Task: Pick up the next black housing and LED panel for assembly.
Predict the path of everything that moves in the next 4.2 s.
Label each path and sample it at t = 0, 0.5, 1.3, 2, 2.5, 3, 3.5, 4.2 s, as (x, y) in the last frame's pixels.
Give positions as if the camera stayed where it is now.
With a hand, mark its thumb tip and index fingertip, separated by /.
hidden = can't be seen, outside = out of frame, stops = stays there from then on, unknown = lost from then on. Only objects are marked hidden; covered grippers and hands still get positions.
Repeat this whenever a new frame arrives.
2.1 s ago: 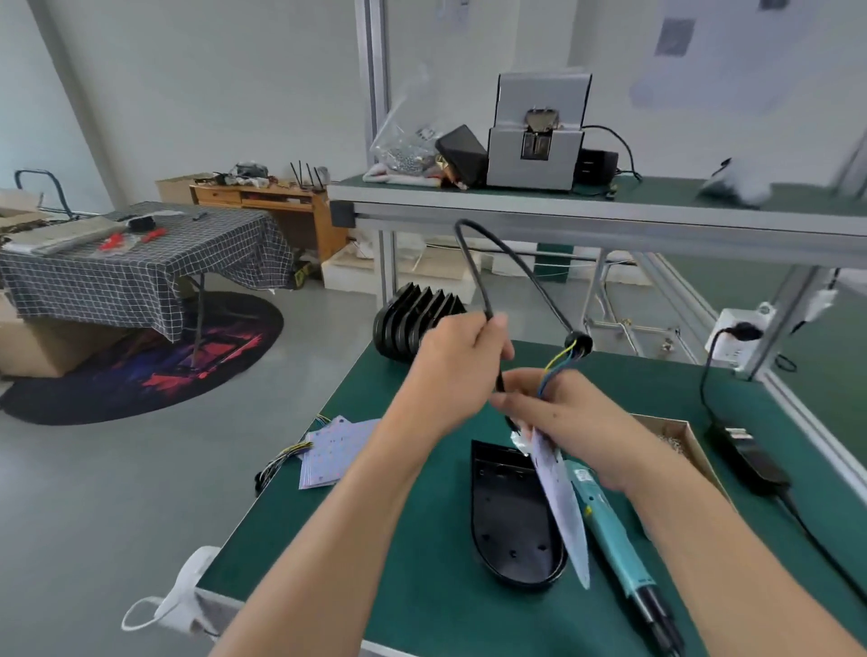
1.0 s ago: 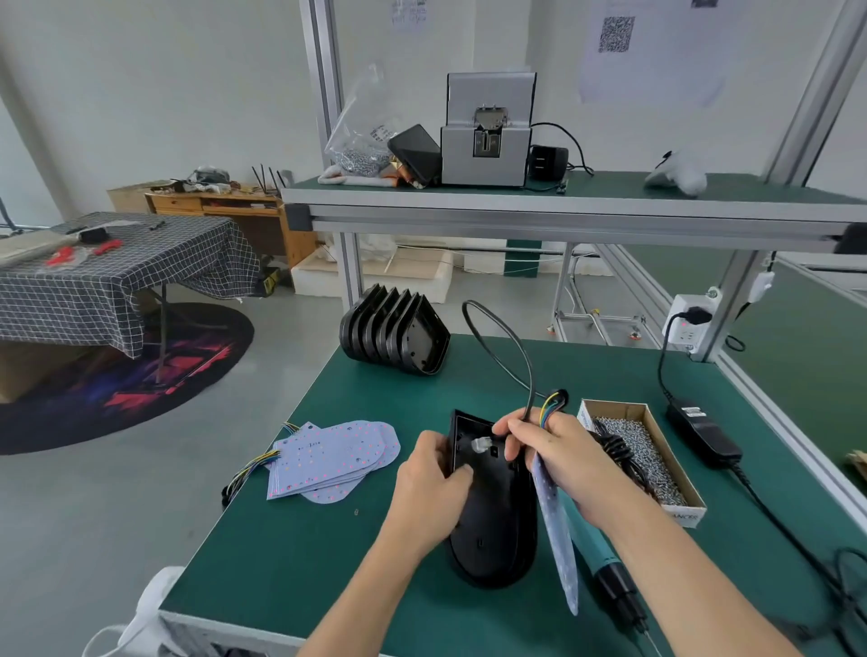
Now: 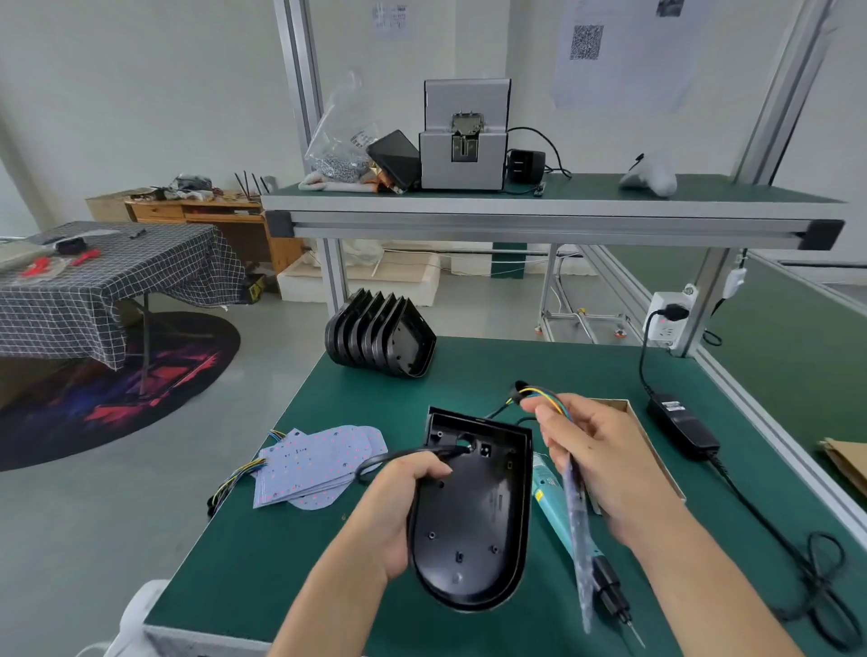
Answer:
black plastic housing: (471, 509) (465, 499) (493, 431) (606, 324) (511, 398) (450, 445) (454, 428) (418, 481)
white LED panel with cable: (580, 542) (532, 572) (562, 524) (598, 483) (574, 514) (529, 535) (483, 541) (477, 519)
left hand: (455, 481)/(470, 478) (449, 475)/(462, 460) (443, 543)/(434, 552) (435, 481)/(394, 422) (471, 367)/(489, 374) (445, 413)/(447, 422) (436, 412)/(455, 396) (398, 392)/(430, 405)
right hand: (539, 410)/(528, 421) (515, 458)/(519, 422) (538, 400)/(544, 369) (583, 321)/(580, 314) (531, 377)/(517, 359) (486, 429)/(479, 400) (457, 413)/(460, 393) (439, 417)/(437, 409)

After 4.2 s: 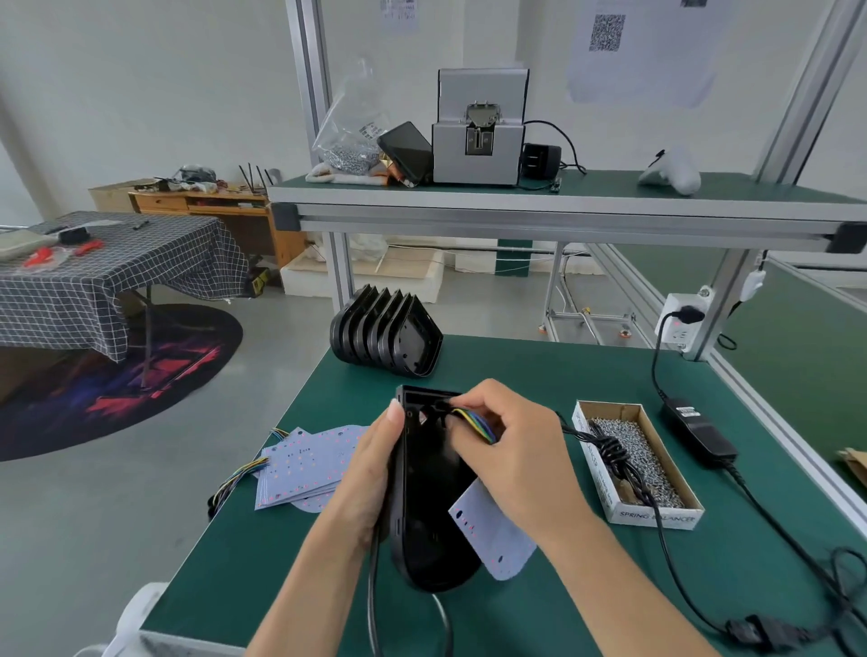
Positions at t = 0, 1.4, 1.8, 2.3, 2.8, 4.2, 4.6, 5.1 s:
black plastic housing: (429, 490) (449, 509) (466, 514) (487, 513) (495, 506) (498, 472) (462, 462) (457, 499)
white LED panel with cable: (490, 531) (498, 558) (520, 561) (543, 565) (544, 566) (547, 564) (523, 547) (524, 536)
left hand: (409, 395)/(440, 407) (443, 450)/(434, 430) (450, 449)/(442, 433) (464, 454)/(456, 426) (480, 455)/(472, 419) (465, 442)/(485, 434) (449, 432)/(473, 440) (450, 442)/(483, 456)
right hand: (451, 422)/(449, 414) (446, 438)/(434, 419) (456, 446)/(436, 422) (470, 436)/(452, 419) (485, 428)/(475, 428) (543, 423)/(522, 416) (526, 417)/(523, 393) (507, 459)/(511, 455)

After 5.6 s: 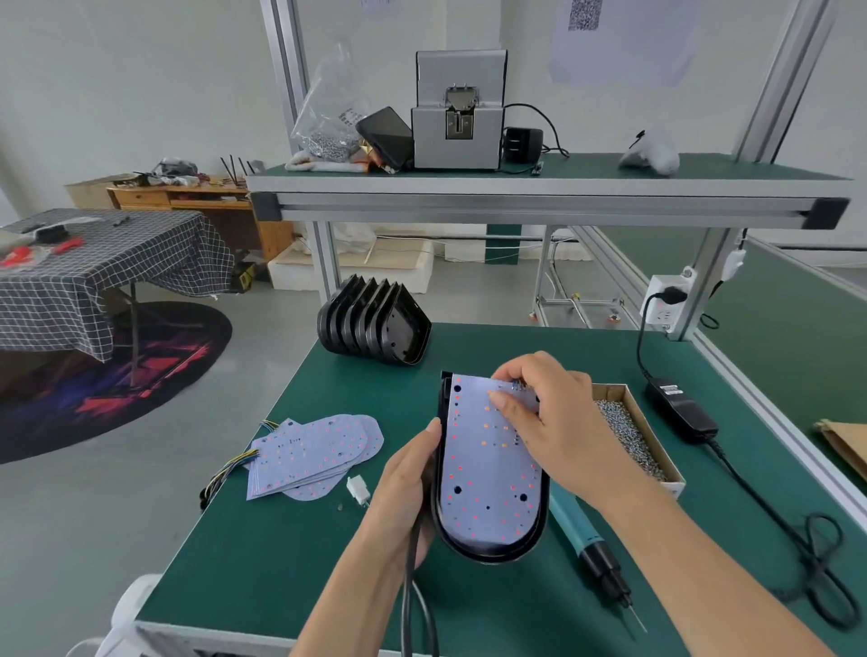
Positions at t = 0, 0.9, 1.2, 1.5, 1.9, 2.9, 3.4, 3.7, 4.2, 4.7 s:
black plastic housing: (488, 471) (494, 484) (495, 491) (504, 489) (526, 474) (455, 459) (476, 496) (494, 493) (499, 491) (491, 491)
white LED panel with cable: (490, 463) (492, 484) (494, 490) (500, 490) (531, 474) hidden hidden hidden hidden hidden
left hand: (439, 423)/(473, 429) (473, 439)/(476, 433) (481, 441)/(480, 437) (480, 441)/(482, 444) (493, 452)/(505, 451) (430, 397)/(426, 432) (466, 405)/(455, 445) (486, 409)/(470, 441) (495, 406)/(473, 441) (485, 396)/(467, 435)
right hand: (497, 392)/(497, 390) (509, 393)/(490, 383) (502, 405)/(491, 399) (508, 400)/(498, 400) (543, 379)/(525, 384) (512, 405)/(484, 403) (469, 433)/(460, 431) (490, 442)/(475, 422) (495, 457)/(490, 473) (493, 455)/(484, 404)

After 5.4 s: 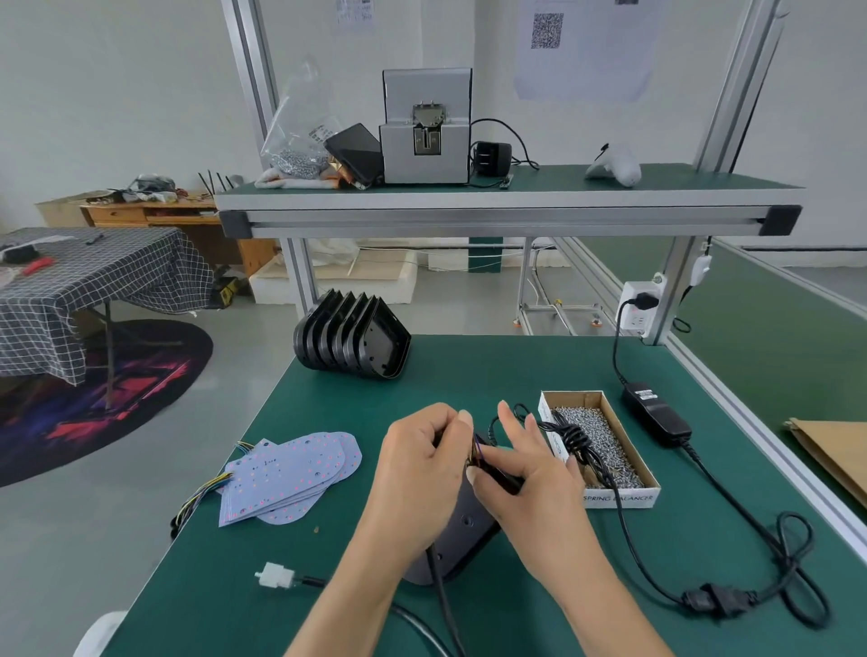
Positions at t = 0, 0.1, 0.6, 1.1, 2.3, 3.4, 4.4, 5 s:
black plastic housing: (466, 517) (468, 518) (474, 522) (470, 500) (501, 486) (494, 489) (471, 532) (473, 526)
left hand: (460, 418)/(437, 458) (462, 418)/(443, 462) (475, 424)/(452, 464) (422, 387)/(409, 432) (464, 427)/(465, 389) (452, 422)/(460, 402) (461, 430)/(438, 479) (456, 417)/(430, 463)
right hand: (464, 468)/(451, 461) (462, 469)/(450, 461) (473, 476)/(464, 442) (482, 486)/(489, 408) (515, 385)/(480, 375) (491, 413)/(476, 374) (461, 465)/(450, 429) (473, 475)/(472, 429)

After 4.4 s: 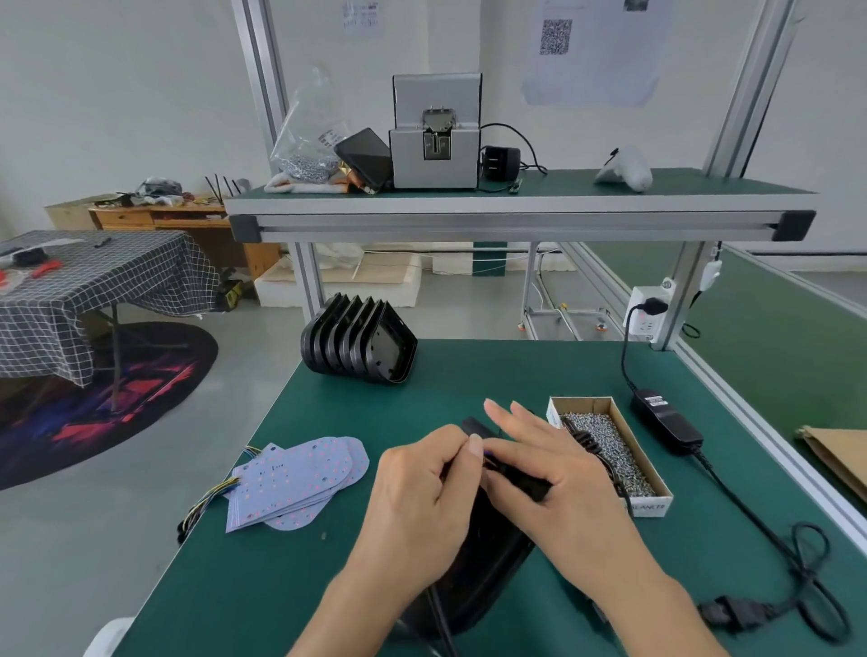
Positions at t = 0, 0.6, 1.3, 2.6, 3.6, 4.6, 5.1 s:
black plastic housing: (485, 542) (486, 535) (515, 491) (518, 505) (515, 513) (504, 519) (483, 539)
left hand: (473, 438)/(450, 487) (469, 424)/(442, 471) (434, 427)/(461, 439) (482, 433)/(496, 408) (481, 448)/(483, 417) (474, 451)/(486, 416) (450, 461)/(459, 429)
right hand: (473, 473)/(462, 436) (485, 483)/(484, 436) (515, 453)/(523, 373) (502, 463)/(520, 368) (511, 468)/(513, 368) (483, 492)/(499, 378) (453, 487)/(484, 384)

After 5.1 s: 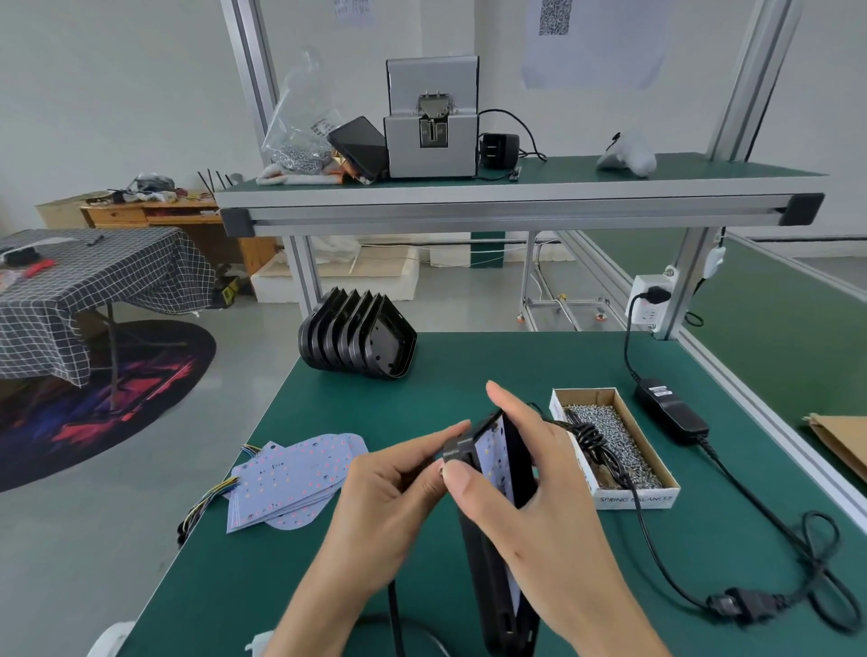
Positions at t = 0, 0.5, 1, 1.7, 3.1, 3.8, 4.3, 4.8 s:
black plastic housing: (490, 539) (488, 535) (504, 489) (516, 442) (504, 488) (480, 503) (492, 504) (495, 499)
white LED panel with cable: (496, 467) (499, 462) (514, 490) (515, 456) (507, 486) (482, 501) (499, 503) (532, 474)
teal electric screwdriver: hidden hidden hidden (591, 573) (591, 573) (547, 499) (695, 492) (716, 525)
left hand: (455, 459)/(463, 425) (458, 431)/(453, 441) (506, 533)/(507, 492) (495, 486)/(485, 451) (472, 479)/(462, 501) (449, 493)/(433, 521) (459, 496)/(448, 518) (457, 452)/(434, 469)
right hand: (459, 488)/(488, 379) (451, 468)/(501, 361) (481, 412)/(538, 349) (526, 468)/(524, 444) (525, 423)/(556, 470) (535, 512)/(563, 503) (652, 512)/(650, 479) (689, 496)/(667, 485)

